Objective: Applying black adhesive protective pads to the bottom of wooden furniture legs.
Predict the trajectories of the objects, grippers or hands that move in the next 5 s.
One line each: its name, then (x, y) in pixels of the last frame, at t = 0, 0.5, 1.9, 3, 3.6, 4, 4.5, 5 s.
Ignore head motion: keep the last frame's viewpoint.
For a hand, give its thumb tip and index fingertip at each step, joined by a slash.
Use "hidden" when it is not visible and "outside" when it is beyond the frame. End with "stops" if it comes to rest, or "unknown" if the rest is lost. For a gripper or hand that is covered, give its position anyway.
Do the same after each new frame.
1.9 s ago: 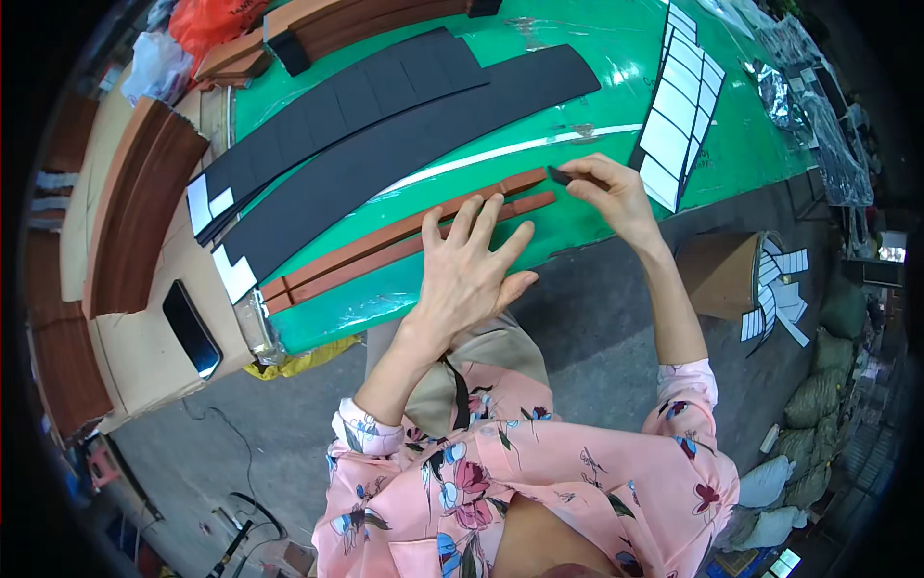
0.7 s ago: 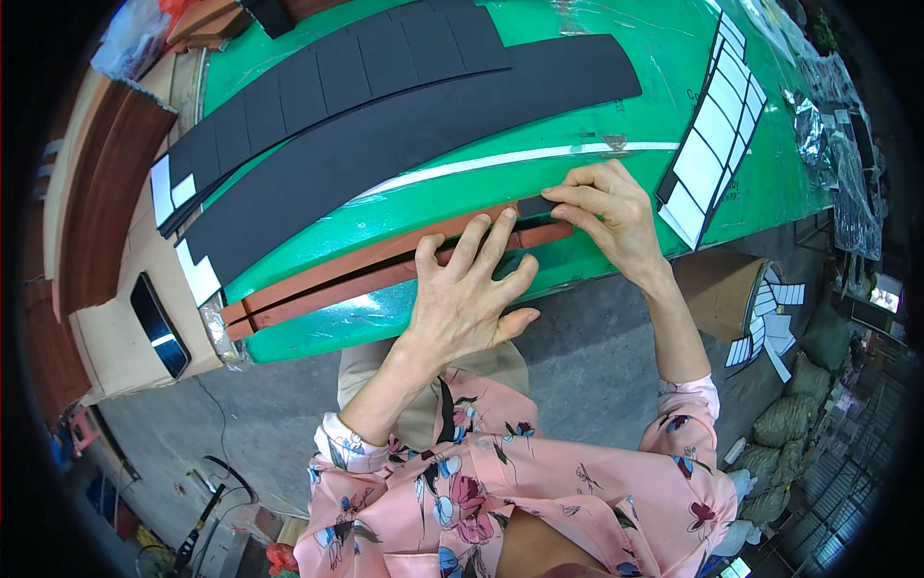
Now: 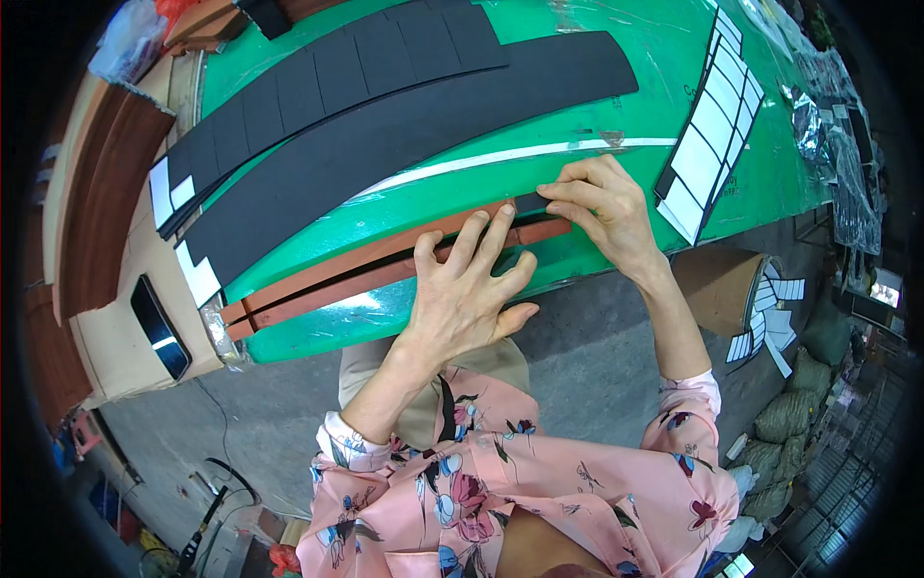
small black adhesive pad: hidden hidden (306, 365) (234, 311) (237, 309) stops
left hand: (539, 304)/(520, 264) (526, 289)/(519, 254) (307, 350)/(265, 298) (250, 329)/(242, 311) (259, 314)/(242, 288) (257, 314)/(241, 291) stops
right hand: (554, 211)/(549, 189) (568, 203)/(562, 174) (333, 379)/(319, 340) (262, 306)/(248, 292) (261, 305)/(247, 293) unknown

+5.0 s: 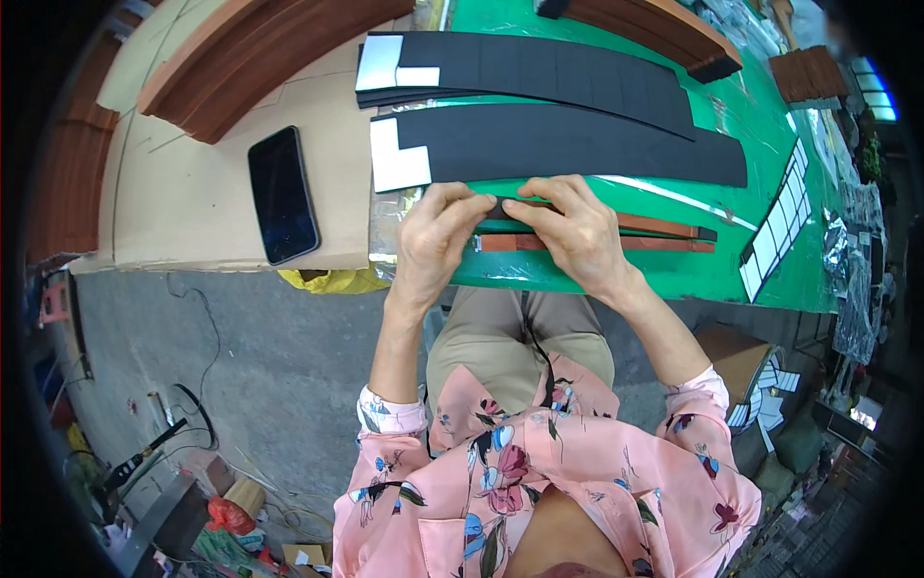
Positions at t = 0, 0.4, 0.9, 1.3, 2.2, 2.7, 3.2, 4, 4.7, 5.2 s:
curved wooden leg: (630, 243) (630, 243) (630, 243) (630, 243) (630, 243) (630, 243) (653, 248) (639, 247) (635, 247) (629, 244)
small black adhesive pad: hidden hidden (419, 57) (418, 59) (671, 114) (711, 252) (709, 271) (705, 263) (701, 256) (699, 257)
small black adhesive pad: hidden hidden hidden (411, 126) (541, 266) hidden hidden hidden hidden hidden
left hand: (479, 215)/(484, 196) (463, 212)/(471, 188) (408, 154)/(412, 137) (412, 158)/(412, 151) (548, 260)/(552, 224) (674, 308)/(690, 279) (660, 311)/(672, 287) (658, 314)/(668, 294) (660, 306)/(670, 289) (658, 301)/(667, 290)
right hand: (535, 222)/(517, 204) (532, 196)/(510, 175) (443, 66)/(442, 55) (440, 68)/(436, 65) (678, 126)/(657, 111) (709, 262)/(704, 248) (706, 277)/(711, 261) unknown

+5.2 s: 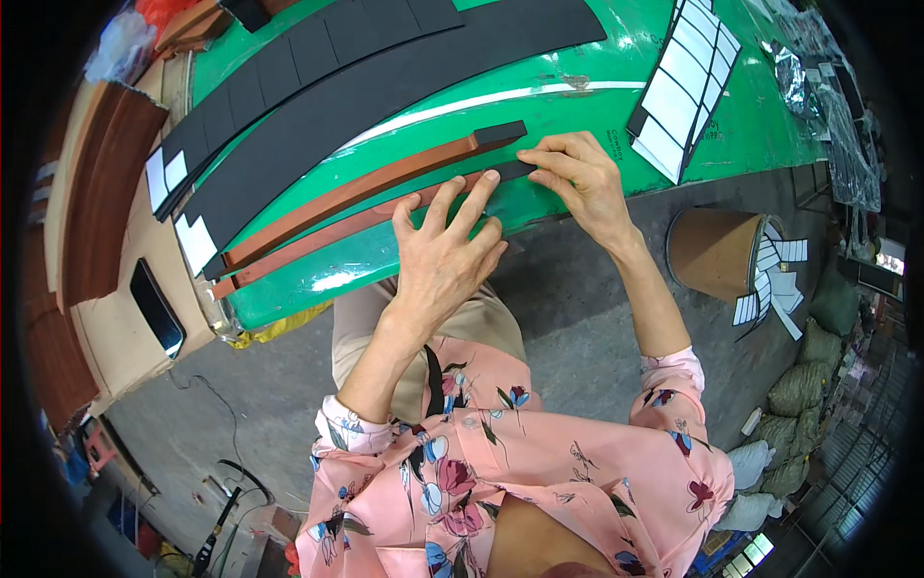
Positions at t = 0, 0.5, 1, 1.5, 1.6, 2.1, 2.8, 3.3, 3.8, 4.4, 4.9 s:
curved wooden leg: (368, 217) (344, 277) (344, 277) (381, 273) (384, 271) (355, 273) (292, 281) (279, 283) (281, 284) (317, 263) (346, 248)
small black adhesive pad: (513, 169) hidden hidden hidden hidden (529, 180) (510, 169) stops
small black adhesive pad: hidden (453, 240) (404, 304) (550, 203) (554, 198) (564, 158) (272, 290) (272, 291) (272, 292) (259, 296) (248, 287)
left hand: (492, 247)/(491, 231) (443, 245)/(442, 221) (377, 307)/(360, 281) (290, 344)/(273, 319) (298, 343)/(278, 314) (252, 327)/(237, 314) (279, 297)/(262, 280) (281, 298)/(264, 282) (279, 299)/(262, 283) (275, 300)/(264, 292) (244, 302)/(232, 290)
right hand: (534, 179)/(526, 156) (482, 257)/(469, 232) (416, 310)/(401, 288) (543, 219)/(544, 196) (548, 213)/(547, 191) (559, 171)/(554, 151) (280, 310)/(261, 289) (282, 305)/(264, 285) (282, 304)/(265, 287) (287, 309)/(268, 299) (529, 168)/(529, 142)

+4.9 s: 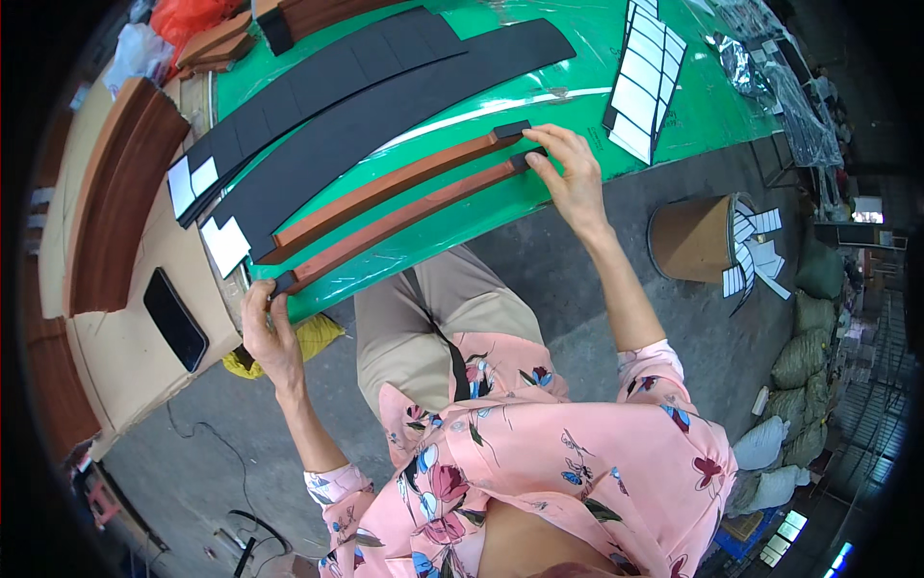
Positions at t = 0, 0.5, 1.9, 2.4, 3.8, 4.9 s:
curved wooden leg: (385, 185) (385, 185) (385, 185) (388, 188) (392, 186) outside
curved wooden leg: (400, 220) (405, 212) (397, 205) (396, 202) (398, 198) outside
small black adhesive pad: (511, 130) (511, 130) (511, 130) (502, 133) (510, 136) outside
small black adhesive pad: (261, 249) (261, 249) (261, 249) (273, 248) (272, 255) (258, 14)
small black adhesive pad: (525, 159) (518, 157) (523, 143) (509, 149) (515, 148) outside
small black adhesive pad: (284, 282) (266, 281) (282, 267) (281, 267) (282, 265) (264, 27)
left hand: (279, 297)/(268, 284) (266, 294)/(256, 283) (280, 282)/(243, 263) (275, 274)/(263, 254) (250, 249)/(270, 257) (249, 7)/(253, 11)
right hand: (537, 154)/(535, 134) (524, 166)/(521, 145) (530, 142)/(535, 118) (506, 156)/(501, 129) (516, 118)/(515, 132) outside

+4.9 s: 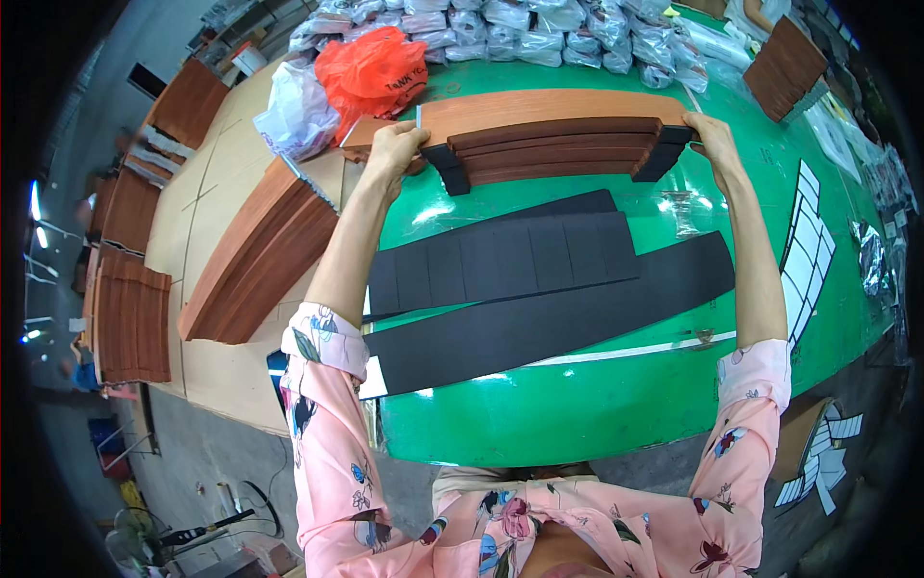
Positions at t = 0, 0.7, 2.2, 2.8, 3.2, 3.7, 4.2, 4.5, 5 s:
stack of curved wooden legs: (260, 257) (260, 257) (278, 259) (277, 332) (388, 456) (423, 467) (471, 493) (505, 500) (556, 448)
left hand: (428, 130)/(432, 132) (405, 134)/(411, 140) (211, 333)/(239, 326) (210, 407)/(221, 393) (311, 512)/(316, 497) (384, 545)/(379, 522) (475, 564)/(470, 537) (526, 567)/(520, 537) (600, 540)/(602, 526)
right hand: (685, 115)/(679, 120) (668, 114)/(665, 113) (352, 178)/(361, 193) (361, 235)/(359, 250) (500, 372)/(481, 370) (491, 348)/(479, 346) (524, 516)/(513, 489) (549, 532)/(534, 509) (650, 477)/(638, 456)

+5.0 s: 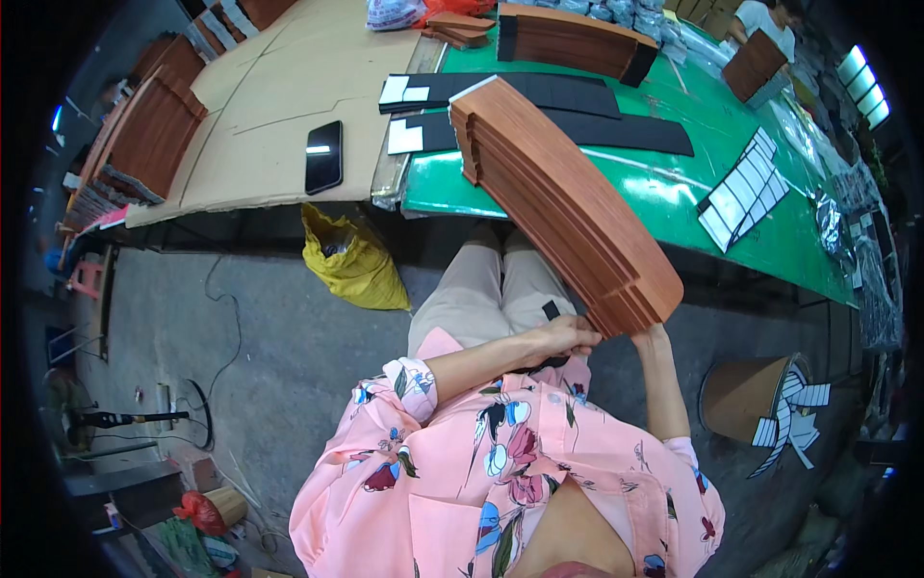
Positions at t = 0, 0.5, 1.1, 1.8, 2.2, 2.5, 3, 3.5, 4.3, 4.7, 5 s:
stack of curved wooden legs: (556, 217) (559, 234) (541, 261) (538, 248) (533, 224) (532, 219) (532, 189) (539, 196) stops
curved wooden leg: hidden hidden hidden hidden hidden hidden (535, 136) (535, 121) (503, 120) stops
left hand: (600, 339)/(596, 340) (472, 192)/(464, 164) (474, 197)/(469, 184) (436, 214)/(429, 208) (442, 206)/(424, 197) (438, 211)/(424, 200) (396, 164)/(381, 136) (396, 112)/(388, 107) (400, 135)/(398, 119) (403, 119)/(405, 109) (411, 125)/(413, 114)
right hand: (639, 288)/(624, 280) (649, 259)/(627, 258) (663, 294)/(633, 298) (667, 212)/(647, 212) (648, 206)/(638, 209) (648, 199)/(649, 179) (661, 182)/(665, 154) (692, 148)/(683, 149) (733, 99)/(721, 91) (476, 64)/(473, 61) (434, 99)/(435, 90)

